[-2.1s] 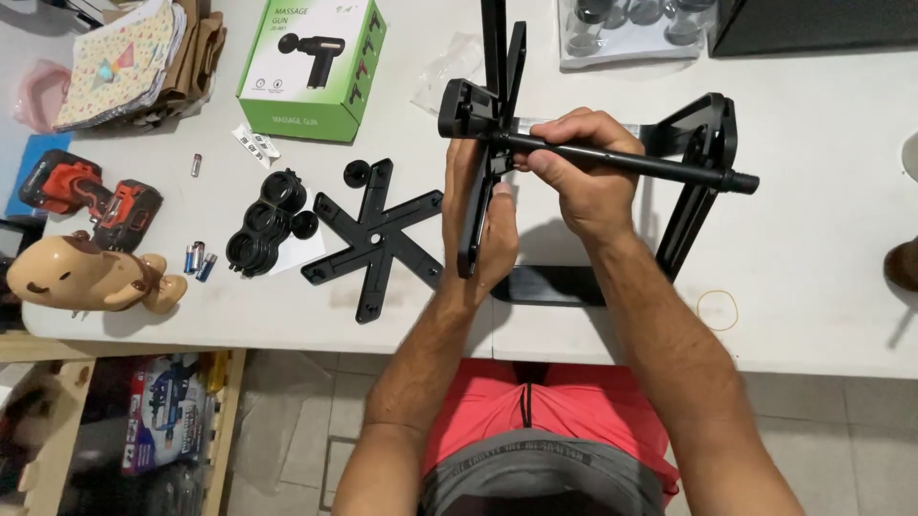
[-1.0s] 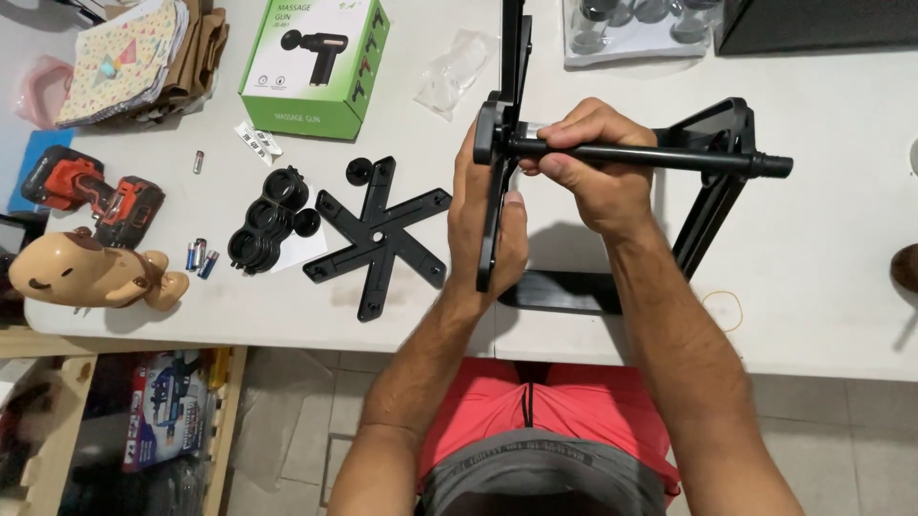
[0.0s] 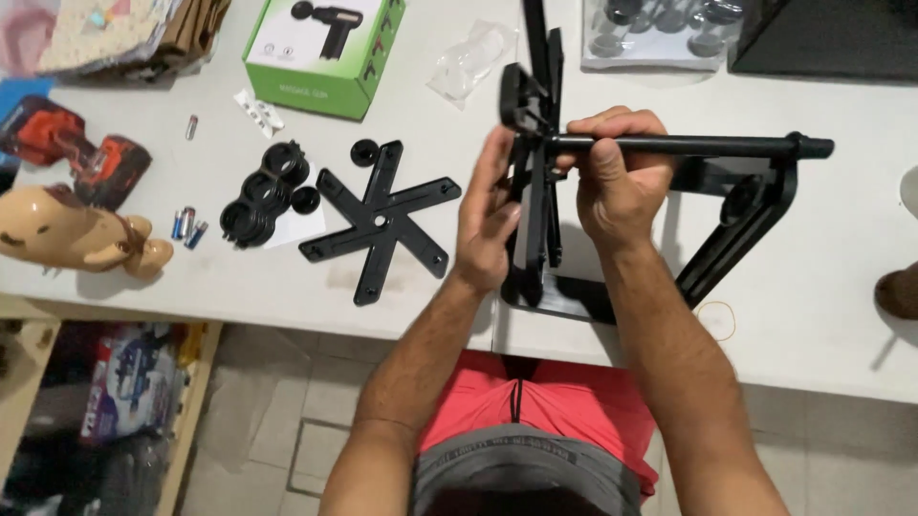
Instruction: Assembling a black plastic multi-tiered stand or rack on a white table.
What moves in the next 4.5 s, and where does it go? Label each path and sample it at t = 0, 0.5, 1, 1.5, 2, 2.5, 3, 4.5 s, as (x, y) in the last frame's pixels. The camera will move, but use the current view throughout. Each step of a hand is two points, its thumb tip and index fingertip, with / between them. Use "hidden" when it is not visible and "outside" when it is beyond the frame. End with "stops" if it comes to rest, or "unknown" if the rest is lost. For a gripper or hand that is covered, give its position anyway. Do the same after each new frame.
black plastic A-frame stand: (645, 236) (606, 224) (562, 215) (552, 209) (550, 211) (562, 202) (598, 181) (609, 190)
black plastic axle rod: (688, 146) (666, 141) (631, 139) (635, 143) (609, 152) (608, 145) (717, 130) hidden
black six-armed star piece: (542, 143) (548, 140) (536, 135) (540, 136) (524, 132) (527, 134) (610, 123) (627, 112)
left hand: (515, 206)/(497, 130) (515, 194)/(482, 138) (504, 194)/(482, 162) (501, 203)/(470, 163) (481, 212)/(489, 176) (523, 230)/(489, 188) (523, 228)/(502, 184) (525, 223)/(503, 170)
right hand: (603, 139)/(602, 131) (598, 137)/(602, 131) (571, 146)/(571, 139) (557, 151)/(567, 144) (528, 137)/(544, 139) (523, 140)/(536, 141) (590, 185)/(596, 184) (589, 194)/(590, 189)

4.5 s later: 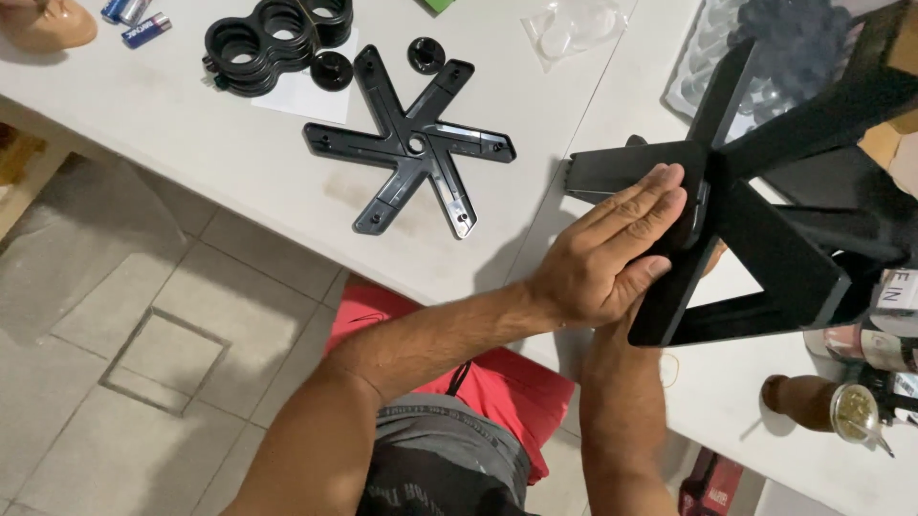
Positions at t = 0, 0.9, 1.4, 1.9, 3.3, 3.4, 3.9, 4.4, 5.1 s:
black plastic A-frame stand: (710, 251) (711, 251) (704, 244) (702, 238) (717, 257) (721, 258) (713, 273) (697, 260) (707, 263)
black plastic axle rod: hidden hidden hidden hidden (810, 209) (818, 209) (828, 210) (776, 217) (769, 224)
black six-armed star piece: (724, 179) (725, 179) (713, 173) (703, 175) (700, 180) (704, 181) (681, 173) (671, 146) (660, 157)
small round black cap: (426, 54) (426, 54) (426, 54) hidden (652, 192) (656, 192) (645, 176) (654, 136) (654, 139)
left hand: (667, 257)/(680, 197) (658, 277)/(670, 201) (518, 90)/(533, 40) (409, 50)/(428, 51) (649, 215)/(648, 159) (648, 218)/(652, 156) (649, 205)/(646, 141) (656, 161)/(658, 107) (646, 172)/(647, 121)
right hand: (647, 232)/(643, 226) (654, 228)/(644, 219) (643, 226)/(632, 216) (697, 228)/(682, 214) (683, 203)/(656, 181) (697, 183)/(666, 162) (719, 172)/(678, 147) (719, 174)/(686, 152) (694, 178)/(680, 151)

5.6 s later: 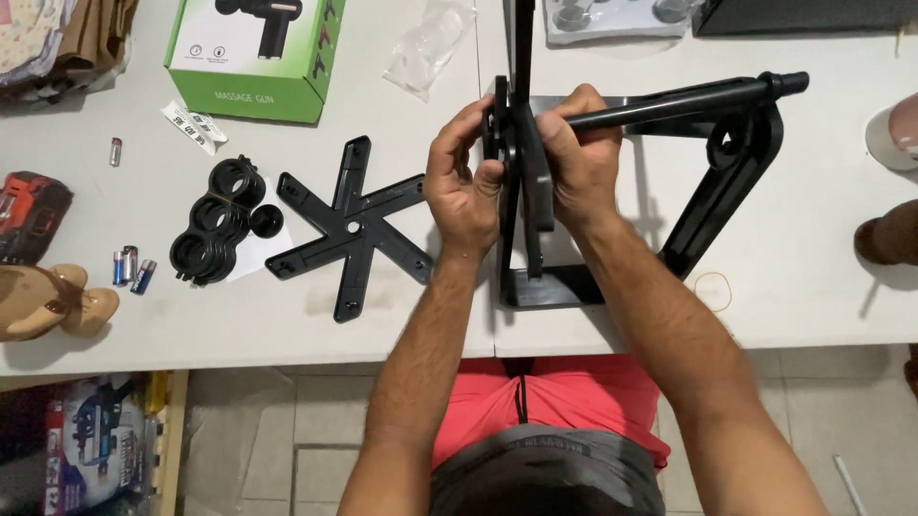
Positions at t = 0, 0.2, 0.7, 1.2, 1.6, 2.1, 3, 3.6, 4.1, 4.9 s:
black plastic A-frame stand: (624, 208) (622, 208) (624, 207) (628, 215) (627, 224) (629, 233) (579, 226) (568, 204) (630, 177) (666, 140)
black plastic axle rod: (674, 105) (672, 112) (669, 118) (660, 100) (662, 115) (674, 132) (629, 105) (610, 90) (577, 66) (531, 90)
black six-armed star piece: (526, 126) (523, 128) (529, 129) (537, 123) (541, 126) (547, 135) (495, 130) (472, 116) (485, 136) (502, 160)
small round black cap: (489, 132) (486, 129) (492, 130) (496, 139) (499, 147) (497, 149) (454, 135) (433, 125) hidden hidden
left hand: (495, 169)/(478, 119) (491, 162)/(476, 110) (493, 163)/(484, 109) (497, 172)/(487, 117) (511, 179)/(488, 121) (506, 173)/(491, 122) (453, 157)/(448, 109) (441, 146)/(429, 103) (477, 156)/(495, 146) (501, 172)/(502, 173)
right hand: (544, 115)/(556, 134) (546, 124)/(539, 117) (568, 118)/(545, 115) (578, 118)/(556, 103) (550, 113)/(562, 122) (605, 127)/(584, 120) (587, 107)/(574, 105) (585, 74)/(584, 72) (539, 76)/(541, 86) (507, 109)/(515, 119)

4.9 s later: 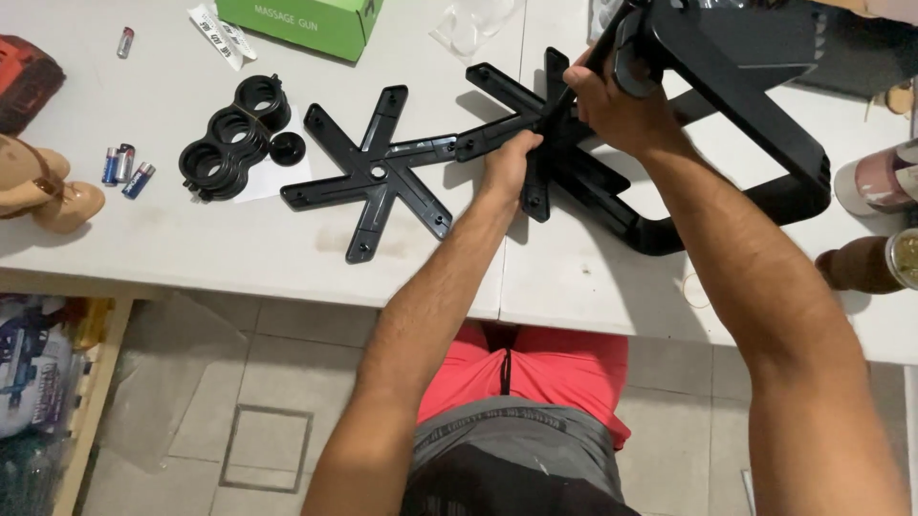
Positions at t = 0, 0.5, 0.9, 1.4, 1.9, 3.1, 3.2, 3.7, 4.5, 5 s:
black plastic A-frame stand: (703, 129) (706, 126) (702, 121) (701, 121) (698, 123) (687, 129) (687, 127) (693, 132) (685, 142) (706, 164)
black plastic axle rod: (595, 57) (596, 52) (590, 55) (581, 60) (579, 64) (579, 71) (578, 69) (599, 56) (658, 72) (698, 83)
black six-armed star piece: (546, 123) (545, 117) (543, 116) (537, 116) (537, 115) (535, 116) (534, 113) (537, 100) (617, 79) (611, 82)
small round black cap: hidden hidden hidden hidden hidden hidden hidden hidden (584, 90) (608, 107)
left hand: (538, 137)/(538, 139) (538, 138)/(538, 135) (536, 135)/(538, 133) (534, 137)/(537, 133) (533, 138)/(534, 135) (531, 135)/(531, 133) (531, 133)/(531, 126) (535, 120)/(541, 116) (586, 123)/(571, 68) (654, 166)/(595, 33)
right hand: (569, 71)/(572, 84) (571, 83)/(566, 72) (556, 81)/(564, 84) (540, 88)/(562, 91) (535, 98)/(559, 96) (539, 100)/(556, 91) (540, 101)/(551, 87) (542, 81)/(555, 81) (634, 108)/(670, 144) (649, 68)/(669, 89)

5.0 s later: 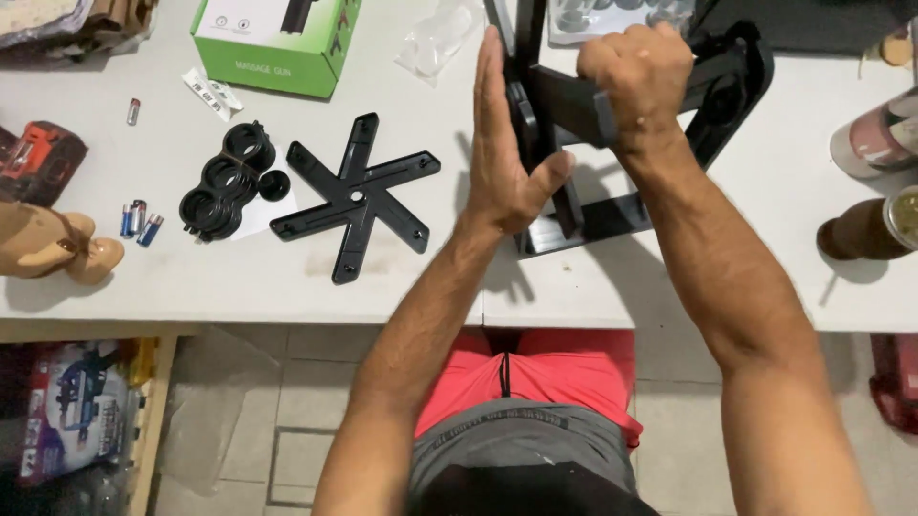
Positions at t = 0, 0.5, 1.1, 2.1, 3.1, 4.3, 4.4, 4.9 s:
black plastic A-frame stand: (638, 151) (624, 165) (610, 173) (554, 146) (558, 160) stops
black plastic axle rod: (631, 72) (638, 72) (635, 73) (623, 55) (634, 108) (634, 161) (635, 157) (638, 136)
black six-armed star piece: (534, 86) (529, 84) (525, 80) (539, 0) (628, 53) hidden hidden (596, 98)
small round black cap: (516, 112) (498, 79) (486, 82) hidden hidden hidden hidden hidden
left hand: (566, 162)/(495, 46) (544, 126)/(488, 33) (520, 128)/(478, 51) (487, 176)/(457, 132) (491, 232)/(490, 209) (494, 269)/(488, 225) (490, 259)/(480, 217) (491, 262)/(486, 223)
right hand: (582, 65)/(603, 82) (579, 92)/(586, 80) (516, 87)/(571, 86) (616, 205)/(641, 150) (599, 243)/(613, 223) (605, 263)/(613, 251) (597, 262)/(610, 243) (846, 289)/(872, 296)

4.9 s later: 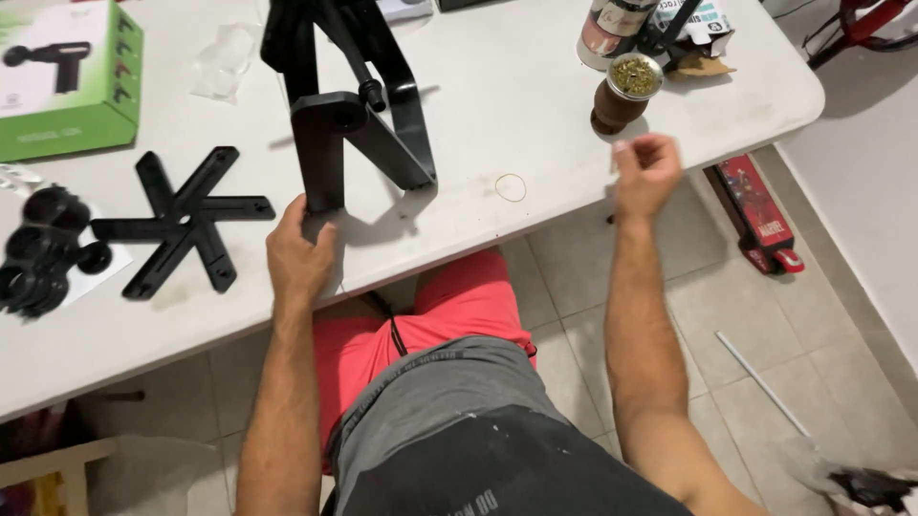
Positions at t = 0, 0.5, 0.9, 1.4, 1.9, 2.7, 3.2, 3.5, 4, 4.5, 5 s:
black six-armed star piece: (184, 221) (184, 221) (184, 221) (184, 221) (184, 221) (184, 221) (207, 225) (225, 228) (224, 232) (224, 235) (171, 215)
brown mate cup with metal straw: (625, 95) (624, 93) (564, 239) (491, 332) (497, 313) (593, 168) (616, 132) (602, 110) stops
left hand: (329, 226)/(310, 193) (335, 227)/(315, 196) (327, 229)/(309, 199) (327, 225)/(308, 197) (325, 224)/(306, 195) (309, 234)/(291, 198) (232, 263)/(192, 231) (241, 250)/(202, 232) (243, 247)/(200, 228) (249, 267)/(206, 243) (157, 268)/(152, 257)
right hand: (616, 146)/(633, 143) (582, 122)/(633, 74) (515, 279)/(571, 204) (462, 349)/(464, 278) (444, 380)/(494, 245) unknown

